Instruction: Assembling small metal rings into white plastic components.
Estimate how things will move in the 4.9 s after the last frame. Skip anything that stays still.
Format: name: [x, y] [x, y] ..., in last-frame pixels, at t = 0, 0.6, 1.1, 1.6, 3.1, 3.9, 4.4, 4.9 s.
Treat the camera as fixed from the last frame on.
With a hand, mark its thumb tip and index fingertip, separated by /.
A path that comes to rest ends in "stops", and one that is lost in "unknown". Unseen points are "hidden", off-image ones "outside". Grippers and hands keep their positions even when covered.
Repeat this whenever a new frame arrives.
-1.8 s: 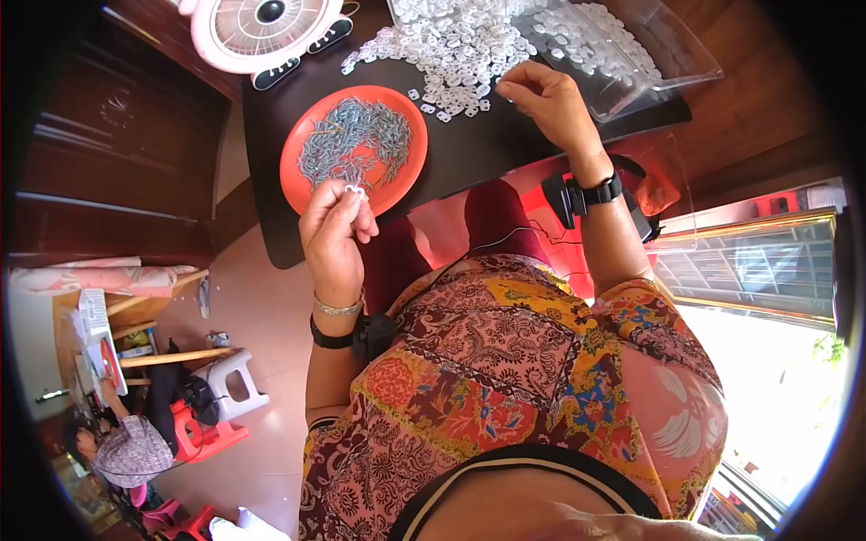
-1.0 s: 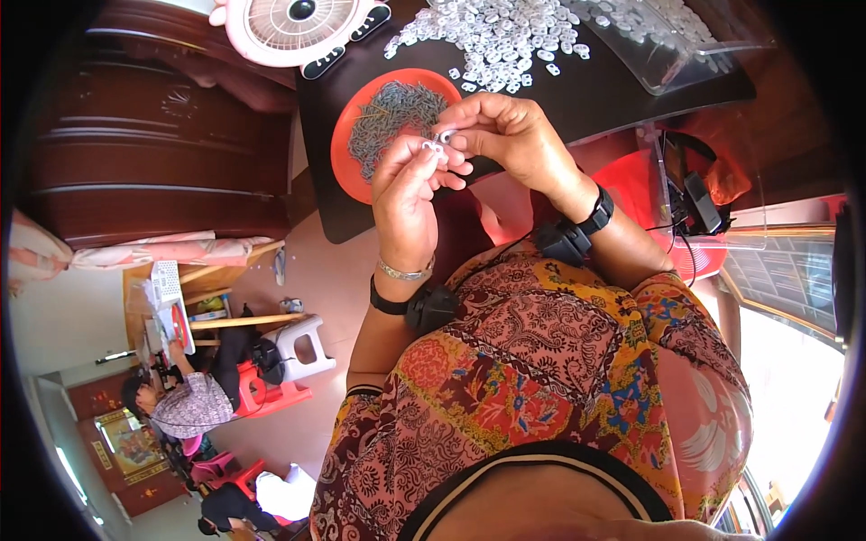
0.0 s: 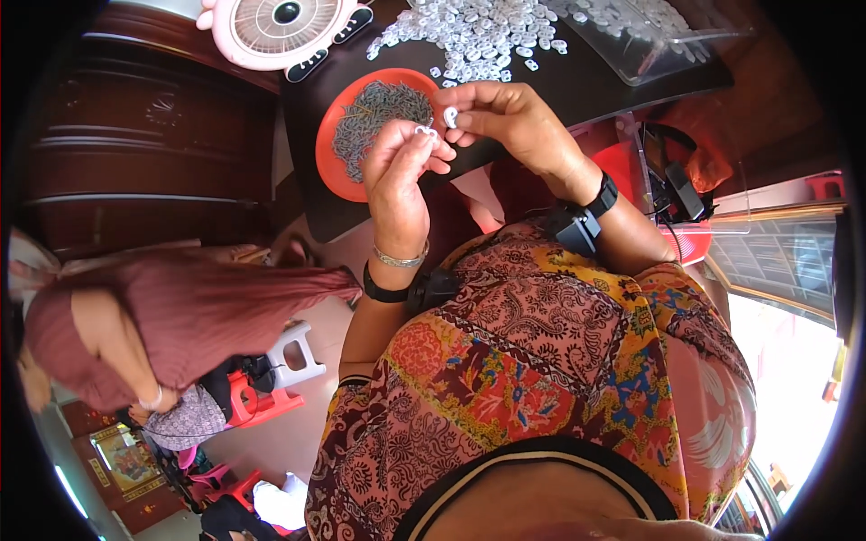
white plastic buckle base: [426, 133] [417, 147] [451, 135] [460, 138] [485, 136] [492, 145] [499, 152] [502, 156]
white plastic two-hole cap: [451, 118] [435, 142] [459, 108] [462, 117] [484, 126] [493, 139] [498, 144] [501, 148]
left hand: [422, 132]/[435, 139] [412, 150]/[427, 156] [446, 142]/[455, 151] [458, 141]/[461, 157] [465, 125]/[486, 137] [473, 140]/[497, 147] [480, 146]/[499, 148] [487, 148]/[504, 162]
right hand: [460, 118]/[440, 105] [453, 143]/[432, 131] [476, 106]/[460, 98] [482, 118]/[466, 107] [490, 149]/[482, 120] [508, 152]/[483, 132] [516, 156]/[486, 137] [516, 157]/[490, 140]

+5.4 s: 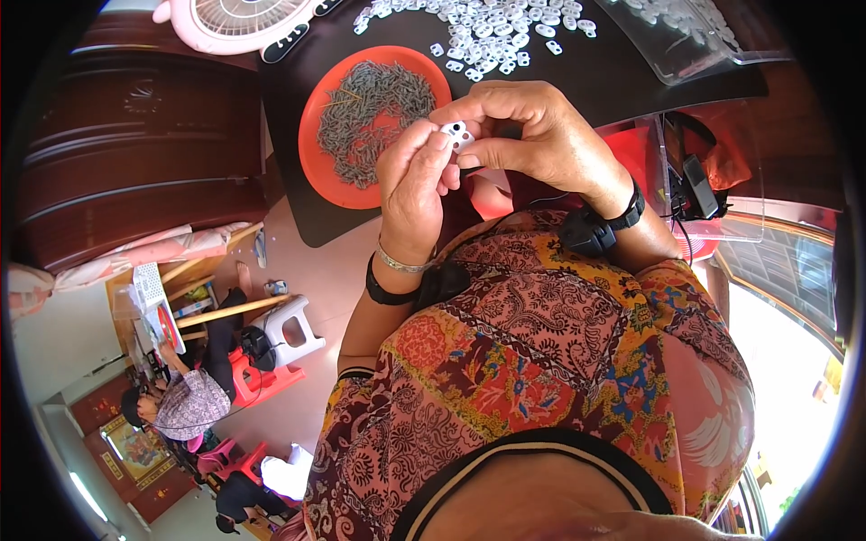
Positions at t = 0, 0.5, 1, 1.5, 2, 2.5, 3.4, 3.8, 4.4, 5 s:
white plastic buckle base: [460, 139] [466, 144] [463, 144] [471, 141] [470, 141] [467, 148] [449, 152] [452, 153] [441, 139] [401, 149]
white plastic two-hole cap: [455, 130] [461, 137] [459, 134] [470, 135] [469, 136] [467, 144] [449, 145] [453, 147] [441, 135] [402, 145]
left hand: [437, 134]/[459, 132] [445, 139]/[462, 156] [443, 136]/[464, 145] [460, 138]/[475, 149] [450, 141]/[469, 152] [447, 151]/[476, 147] [427, 136]/[453, 152] [430, 138]/[454, 136] [432, 138]/[439, 163] [369, 137]/[398, 160]
right hand: [465, 151]/[444, 126] [470, 157]/[451, 131] [472, 157]/[441, 129] [481, 150]/[458, 129] [477, 157]/[457, 133] [473, 165]/[456, 141] [458, 163]/[440, 143] [460, 165]/[452, 151] [446, 160]/[457, 167] [413, 150]/[422, 170]

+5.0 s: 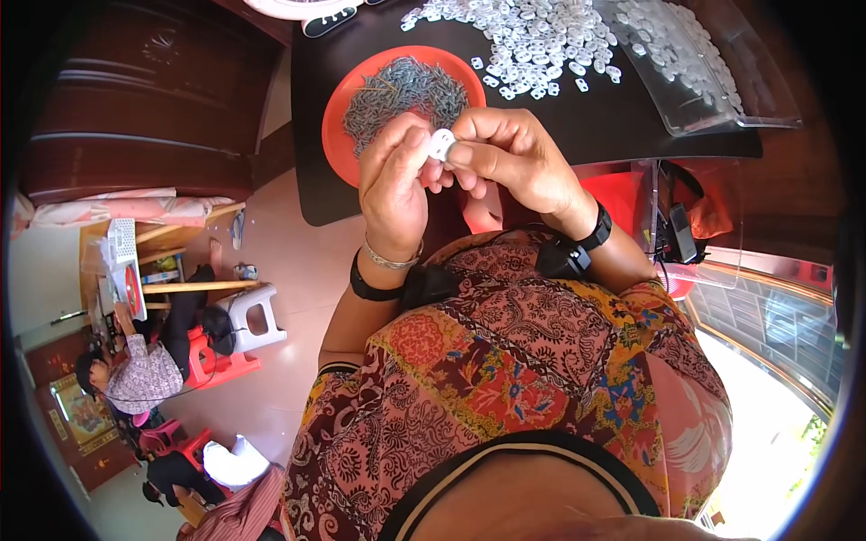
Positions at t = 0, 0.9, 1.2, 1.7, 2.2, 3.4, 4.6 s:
white plastic buckle base: [441, 145] [451, 159] [451, 159] [452, 155] [459, 166] [433, 159] hidden
white plastic two-hole cap: [442, 141] [454, 155] [453, 154] [454, 150] [461, 160] [434, 154] hidden
left hand: [415, 126]/[433, 155] [429, 141]/[457, 142] [428, 131]/[448, 164] [422, 133]/[445, 159] [435, 143]/[456, 156] [413, 151]/[424, 176] [382, 168]/[393, 190]
right hand: [453, 148]/[454, 169] [453, 173]/[455, 158] [455, 172]/[453, 149] [458, 168]/[449, 146] [465, 181]/[462, 162] [451, 153]/[437, 164] [716, 49]/[716, 44]

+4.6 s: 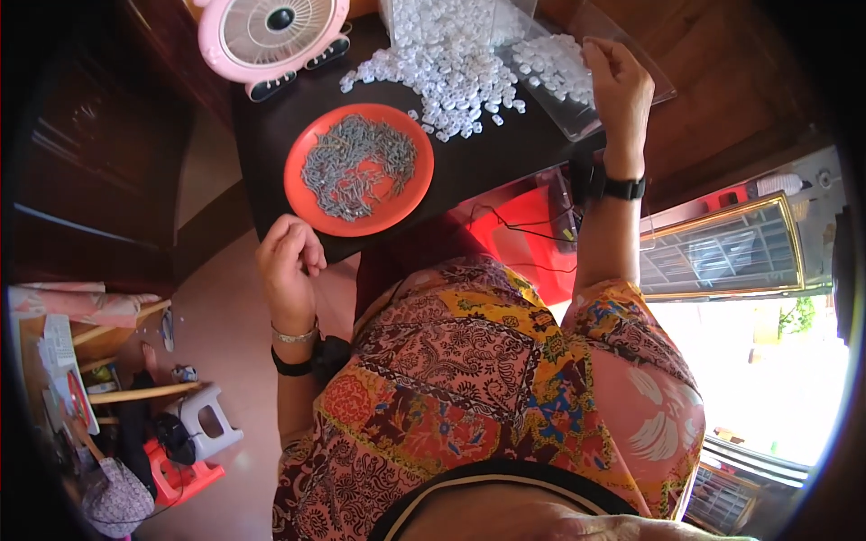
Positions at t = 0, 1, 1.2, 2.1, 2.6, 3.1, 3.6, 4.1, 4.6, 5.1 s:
white plastic buckle base: hidden [409, 159] [322, 213] [284, 240] [300, 231] [317, 212] [325, 222] [328, 225] [329, 224] [318, 224]
small metal spring: hidden hidden hidden hidden [328, 188] [312, 202] [319, 211] stops
left hand: [296, 224]/[309, 244] [305, 218]/[325, 227] [302, 227]/[328, 230] [274, 240]/[289, 252] [292, 232]/[303, 245] [309, 213]/[320, 229] [316, 222]/[324, 238] [322, 226]/[327, 242] [323, 226]/[330, 236] [313, 226]/[317, 238]
right hand: [590, 45]/[591, 41] [415, 164]/[415, 158] [343, 211]/[341, 207] [345, 205]/[346, 197] [327, 177]/[322, 170] [318, 191]/[318, 183] [326, 200]/[312, 188] [328, 208]/[318, 198] [334, 202]/[329, 192] [460, 112]/[458, 104]

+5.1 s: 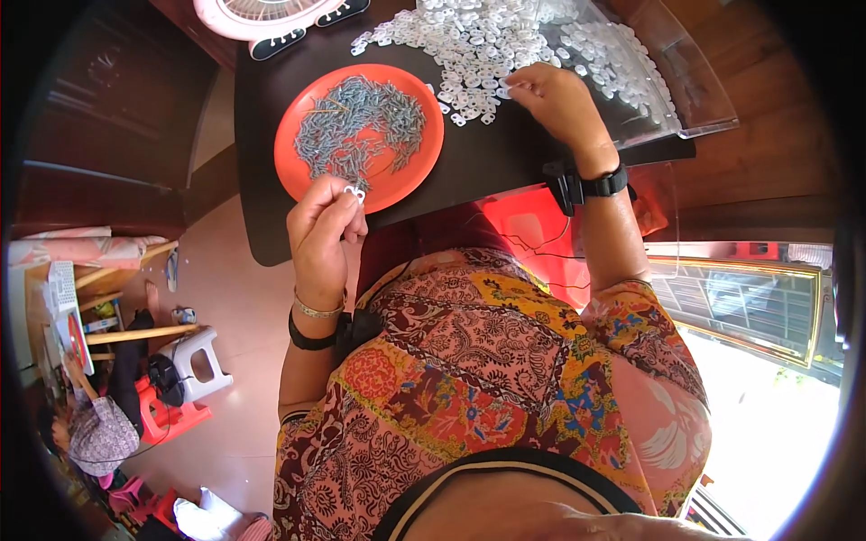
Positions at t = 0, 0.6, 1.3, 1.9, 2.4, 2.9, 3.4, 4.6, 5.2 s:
white plastic buckle base: [356, 193] [364, 189] [377, 182] [381, 185] [376, 178] [381, 182] [393, 183] hidden hidden
small metal spring: [360, 184] [367, 179] [381, 171] [382, 175] hidden hidden hidden hidden hidden
white plastic two-hole cap: [503, 92] [476, 100] [385, 159] [385, 166] [375, 167] [378, 173] [393, 179] hidden hidden
left hand: [350, 196]/[354, 209] [358, 191]/[365, 202] [373, 181]/[376, 196] [378, 186]/[378, 202] [370, 180]/[380, 192] [369, 176]/[388, 178] [372, 176]/[391, 185] [378, 184]/[398, 190] [388, 187]/[405, 195]
right hand: [517, 87]/[515, 78] [485, 100]/[477, 89] [398, 152]/[384, 142] [399, 164]/[385, 154] [386, 189]/[377, 169] [386, 198]/[373, 170] [392, 196]/[381, 167] [553, 77]/[552, 70] [528, 97]/[533, 89]

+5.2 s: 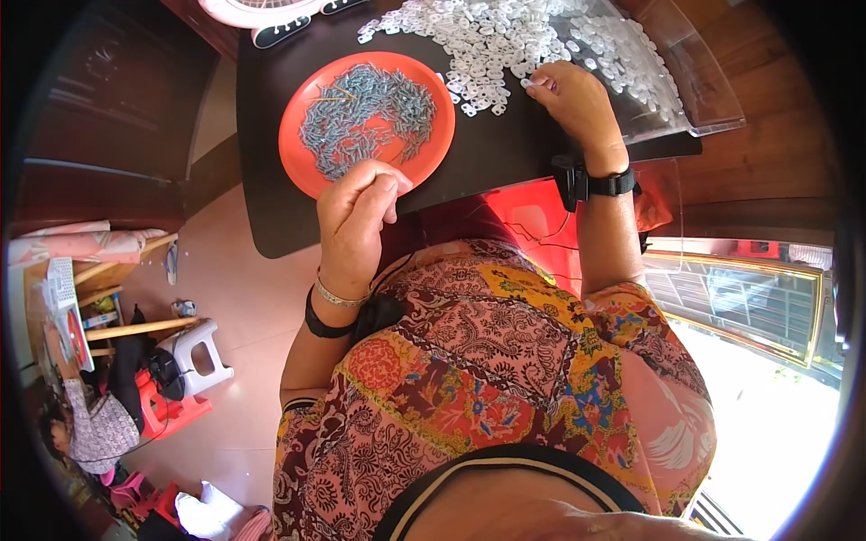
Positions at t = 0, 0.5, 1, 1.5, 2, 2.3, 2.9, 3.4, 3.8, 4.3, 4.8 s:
white plastic buckle base: hidden hidden [511, 92] [354, 164] [324, 174] [327, 179] [339, 180] [340, 179] [341, 178] [355, 170] [364, 170]
small metal spring: hidden hidden hidden hidden hidden hidden hidden hidden [371, 127] [357, 136] [360, 157]
left hand: [388, 179]/[406, 187] [386, 176]/[403, 186] [393, 162]/[409, 168] [355, 164]/[369, 178] [317, 177]/[329, 187] [323, 182]/[332, 192] [335, 183]/[340, 198] unknown
right hand: [534, 88]/[539, 80] [548, 87]/[547, 77] [521, 94]/[519, 89] [376, 159]/[377, 158] [397, 139]/[389, 126] [377, 158]/[375, 149] [383, 149]/[381, 140] [376, 153]/[376, 143] [380, 123]/[375, 119] [364, 127]/[361, 133] [362, 147]/[367, 164]

